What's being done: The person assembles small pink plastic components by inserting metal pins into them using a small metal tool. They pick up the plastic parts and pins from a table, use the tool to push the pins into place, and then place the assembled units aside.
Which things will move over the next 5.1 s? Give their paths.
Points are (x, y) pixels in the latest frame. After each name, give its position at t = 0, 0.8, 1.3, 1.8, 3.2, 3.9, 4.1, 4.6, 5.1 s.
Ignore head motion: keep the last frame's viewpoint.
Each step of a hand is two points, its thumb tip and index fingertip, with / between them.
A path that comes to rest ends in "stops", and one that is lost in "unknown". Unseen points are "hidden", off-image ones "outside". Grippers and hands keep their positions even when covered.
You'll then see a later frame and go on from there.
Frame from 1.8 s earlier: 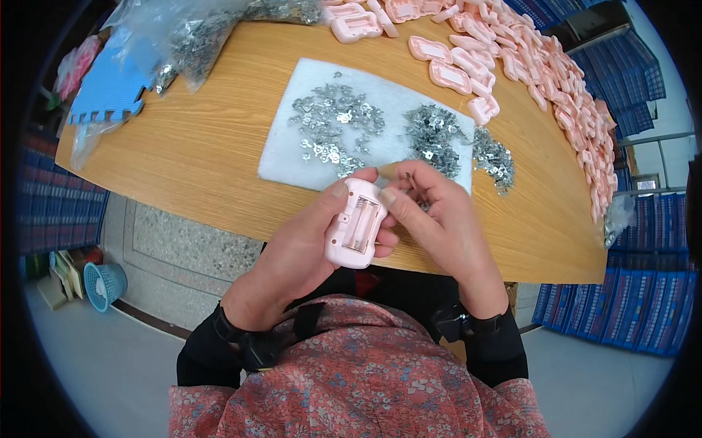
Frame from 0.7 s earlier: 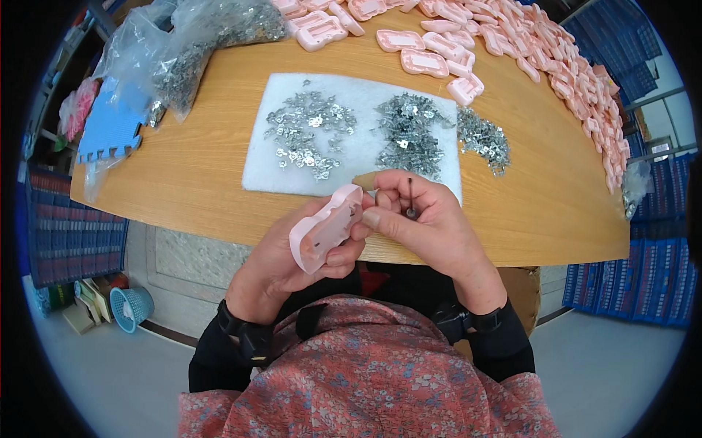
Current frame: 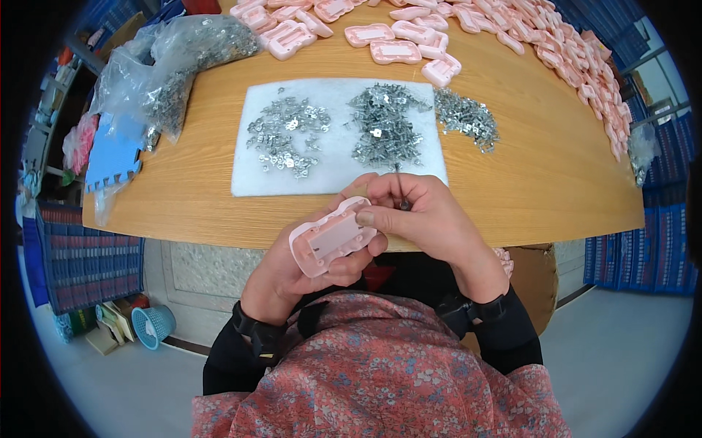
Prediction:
pink plastic casing: (333, 235) (526, 274) hidden hidden hidden hidden hidden hidden hidden
pink plastic casing: (434, 45) (434, 45) (434, 45) (447, 17) (473, 218) (449, 202) (443, 211) (469, 201) (426, 173)
small screwdriver: (400, 191) hidden hidden hidden (557, 238) (514, 196) (503, 187) (531, 194) (550, 199)
left hand: (330, 198)/(372, 201) (409, 140)/(417, 149) (438, 61)/(427, 51) (433, 16)/(421, 23) (431, 193)/(445, 217) (425, 222)/(429, 212) (419, 226)/(427, 210) (472, 235)/(477, 181) (510, 232)/(519, 217)
right hand: (362, 216)/(355, 202) (544, 268)/(538, 261) (527, 283)/(523, 283) (541, 274)/(537, 272) (539, 224)/(533, 187) (473, 178)/(463, 171) (465, 181)/(455, 177) (488, 194)/(485, 170) (536, 189)/(513, 178)

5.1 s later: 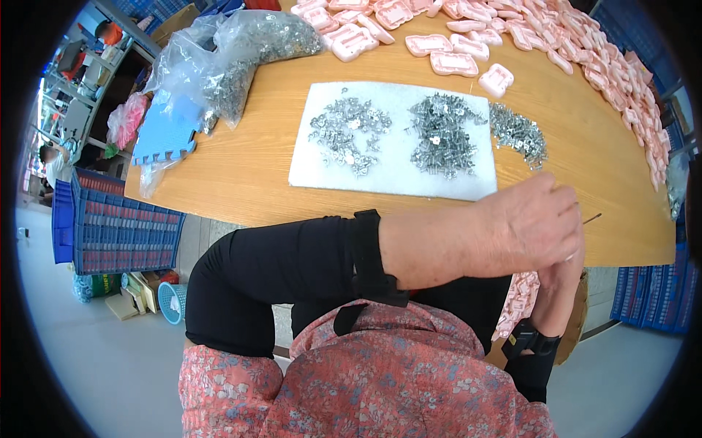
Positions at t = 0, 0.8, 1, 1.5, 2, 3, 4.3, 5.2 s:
pink plastic casing: (482, 181) (229, 30) (64, 256) (59, 273) (67, 230) (101, 174) (121, 99) (175, 77)
small screwdriver: (589, 220) (569, 229) (561, 231) (528, 194) (530, 192) stops
left hand: (550, 248)/(560, 233) outside unknown
right hand: (577, 210)/(557, 197) (570, 208)/(543, 203) (557, 214)/(530, 210) (517, 195)/(522, 183) (532, 185)/(532, 179) (341, 265)/(328, 238) (380, 275)/(377, 246) (351, 260)/(333, 228)

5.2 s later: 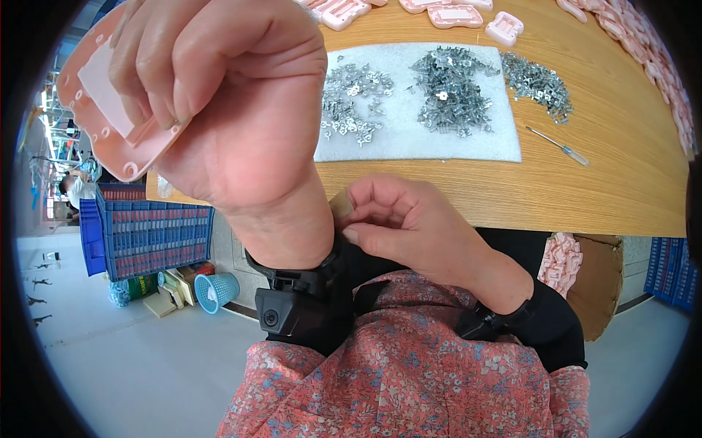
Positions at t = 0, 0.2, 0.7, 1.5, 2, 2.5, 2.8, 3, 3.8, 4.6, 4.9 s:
pink plastic casing: (115, 93) (103, 97) (191, 33) (498, 106) (483, 215) (450, 184) (447, 184) (448, 183) (466, 156) (506, 130) (505, 134)
small screwdriver: (559, 146) (559, 146) (559, 146) (559, 146) (559, 146) (552, 140) (557, 114) (515, 92) (556, 135) (557, 144) (566, 135)
small metal contact: hidden hidden hidden hidden hidden hidden hidden hidden (526, 151) (527, 153) (542, 164)
left hand: outside/(117, 84) (112, 5)/(100, 92) (140, 14)/outside (511, 93)/(504, 81) (513, 183)/(519, 167) (449, 139)/(480, 166) (443, 141)/(479, 169) (445, 137)/(480, 169) (496, 152)/(494, 129) (520, 160)/(520, 126) (523, 150)/(526, 127)
right hand: (353, 237)/(333, 203) (369, 245)/(335, 197) (402, 227)/(366, 174) (559, 149)/(551, 112) (515, 209)/(499, 180) (562, 151)/(562, 140) (557, 126)/(557, 114) (526, 103)/(524, 92) (533, 152)/(537, 134) (538, 160)/(541, 140) (551, 164)/(553, 144)

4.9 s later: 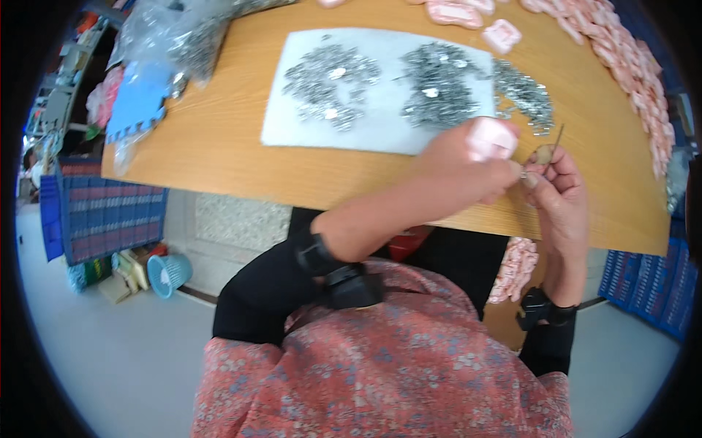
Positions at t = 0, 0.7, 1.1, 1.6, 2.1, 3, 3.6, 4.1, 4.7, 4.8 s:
pink plastic casing: (491, 141) (452, 180) (463, 126) (474, 147) (468, 181) (443, 177) (442, 183) stops
small screwdriver: (552, 152) (532, 154) (515, 171) (533, 163) (534, 182) (530, 172) (505, 168) (484, 183) (480, 203) (483, 205)
small metal contact: (523, 175) (481, 157) (472, 192) (504, 184) (502, 202) (476, 166) (463, 164) (455, 162) hidden hidden
left hand: (509, 160)/(512, 137) (446, 123)/(494, 156) (430, 78)/(470, 65) (470, 108)/(492, 106) (495, 148)/(504, 177) (441, 129)/(480, 146) (437, 137)/(472, 147) (435, 141)/(466, 152) stops
right hand: (531, 176)/(536, 158) (498, 166)/(506, 149) (482, 194)/(485, 171) (510, 184)/(513, 160) (515, 198)/(516, 170) (488, 176)/(499, 165) (477, 175)/(489, 168) (476, 190)/(481, 164) (480, 204)/(476, 172) (483, 196)/(484, 164)

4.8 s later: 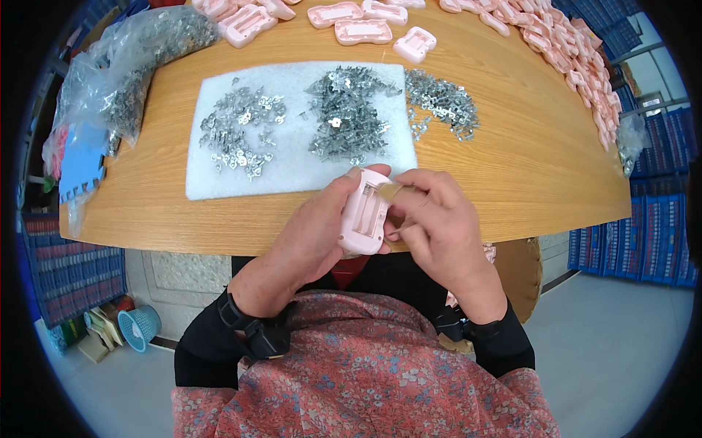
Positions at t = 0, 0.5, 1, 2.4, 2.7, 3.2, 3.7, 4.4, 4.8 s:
pink plastic casing: (366, 212) (382, 228) (337, 207) (356, 254) (316, 256) (312, 228) (308, 222) (308, 224) (304, 219)
small screwdriver: (397, 231) (435, 205) (447, 216) (463, 204) (444, 140) (432, 141) (407, 130) (427, 144) (423, 141)
left hand: (351, 172)/(388, 175) (376, 204)/(389, 183) (345, 175)/(380, 181) (366, 236)/(393, 232) (321, 233)/(356, 228) (323, 224)/(351, 198) (318, 213)/(347, 191) (316, 212)/(345, 192) (322, 213)/(340, 181)
right hand: (405, 216)/(398, 186) (402, 205)/(399, 172) (413, 202)/(411, 179) (423, 202)/(427, 182) (429, 143)/(432, 129) (428, 144)/(432, 137) (399, 135)/(399, 121) (413, 145)/(420, 140) (408, 144)/(414, 138)

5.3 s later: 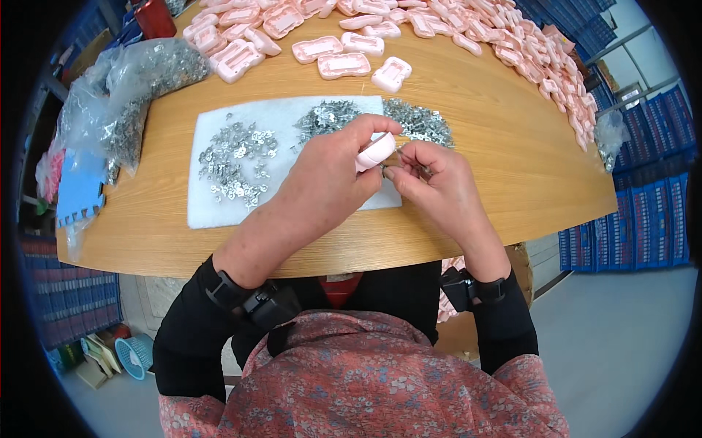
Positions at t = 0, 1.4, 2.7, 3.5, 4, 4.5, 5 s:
pink plastic casing: (374, 152) (235, 232) (291, 238) (305, 235) (318, 245) (268, 242) (276, 244)
small screwdriver: (417, 165) (292, 150) (330, 198) (353, 198) (363, 201) (361, 216) (354, 215)
small metal contact: hidden (271, 154) (292, 212) (312, 212) hidden hidden hidden
left hand: (372, 167)/(390, 131) (238, 215)/(249, 187) (256, 197)/(310, 197) (269, 192)/(318, 188) (321, 233)/(320, 204) (270, 213)/(300, 214) (278, 217)/(307, 216)
right hand: (392, 173)/(401, 170) (297, 155)/(298, 149) (304, 214)/(301, 203) (322, 208)/(319, 184) (326, 214)/(324, 204) (323, 220)/(323, 207) (315, 224)/(320, 193)

